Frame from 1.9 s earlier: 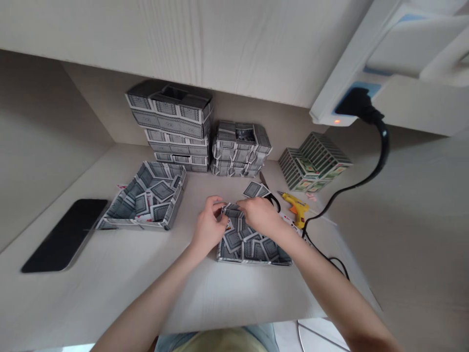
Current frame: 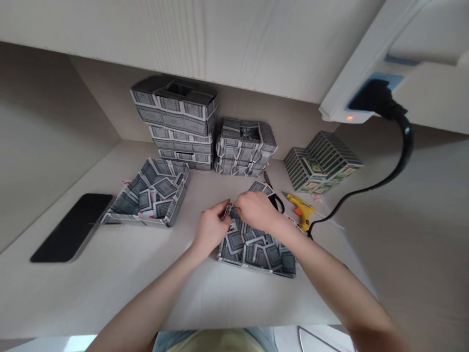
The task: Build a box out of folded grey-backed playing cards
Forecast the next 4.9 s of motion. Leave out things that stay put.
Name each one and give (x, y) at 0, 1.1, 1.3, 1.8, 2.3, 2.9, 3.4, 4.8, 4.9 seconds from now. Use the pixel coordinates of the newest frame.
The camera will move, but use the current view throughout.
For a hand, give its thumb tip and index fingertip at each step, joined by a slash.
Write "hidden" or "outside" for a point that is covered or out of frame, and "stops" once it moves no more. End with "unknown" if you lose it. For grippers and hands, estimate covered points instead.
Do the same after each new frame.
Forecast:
left hand: (229, 215)/(232, 201) (229, 220)/(236, 215) (230, 219)/(236, 214) (230, 220)/(236, 218) (230, 220)/(236, 219) (231, 219)/(236, 215) (232, 221)/(239, 212) (237, 225)/(243, 212) (237, 225)/(243, 213)

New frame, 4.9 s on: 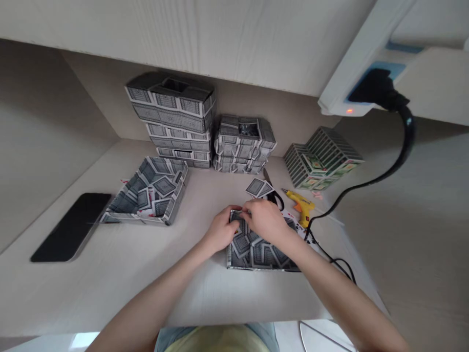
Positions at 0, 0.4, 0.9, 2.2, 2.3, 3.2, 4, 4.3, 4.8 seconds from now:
open box of grey playing cards: (262, 243) (261, 243) (263, 245) (264, 244) (264, 244) (247, 229) (235, 216) stops
left hand: (236, 222)/(243, 210) (236, 223)/(244, 210) (235, 223)/(243, 209) (236, 225)/(244, 212) (236, 226)/(244, 214) (213, 202)/(226, 206) (222, 199)/(235, 200) (228, 214)/(238, 198) (229, 220)/(236, 196)

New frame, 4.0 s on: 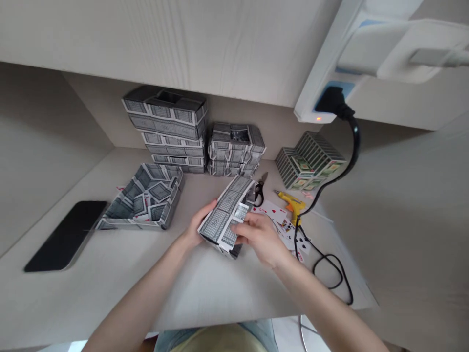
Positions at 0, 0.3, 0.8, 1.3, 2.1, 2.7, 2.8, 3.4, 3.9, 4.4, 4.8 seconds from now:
open box of grey playing cards: (227, 216) (229, 214) (230, 215) (232, 216) (233, 217) (228, 229) (230, 227) (234, 230) (235, 235) stops
left hand: (215, 201)/(228, 202) (221, 215)/(231, 200) (223, 221)/(229, 198) (225, 224)/(228, 195) (228, 221)/(227, 192) (207, 196)/(216, 196) (205, 197)/(216, 195) (215, 202)/(219, 202) (216, 202)/(225, 208) (215, 200)/(226, 203) (206, 196)/(223, 204)
right hand: (231, 226)/(226, 224) (231, 224)/(226, 216) (229, 225)/(225, 217) (235, 225)/(231, 230) (242, 232)/(247, 240) (234, 211)/(231, 202) (246, 199)/(245, 193) (253, 202)/(254, 202) (247, 211)/(242, 210) stops

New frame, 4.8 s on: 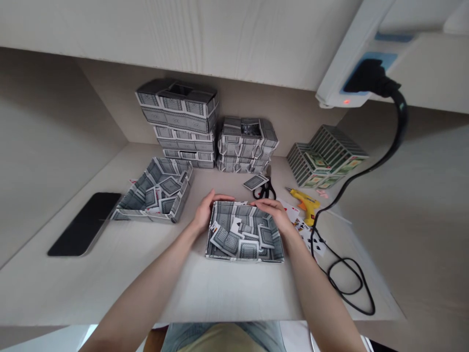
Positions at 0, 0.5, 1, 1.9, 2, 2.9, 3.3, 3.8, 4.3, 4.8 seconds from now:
folded grey playing card: hidden hidden (227, 239) (227, 239) (225, 239) (254, 198) (253, 202) (250, 204) (249, 203) (244, 202)
left hand: (216, 190)/(232, 199) (221, 190)/(231, 193) (221, 192)/(228, 201) (220, 199)/(228, 199) (220, 199)/(228, 200) (222, 199)/(226, 202) stops
right hand: (258, 206)/(252, 204) (254, 206)/(249, 205) (253, 206)/(249, 205) (234, 226)/(228, 221) (223, 236)/(217, 225) (259, 202)/(257, 195) (259, 201)/(259, 200) (258, 202)/(256, 201) (254, 202)/(254, 201) (248, 201)/(247, 201)

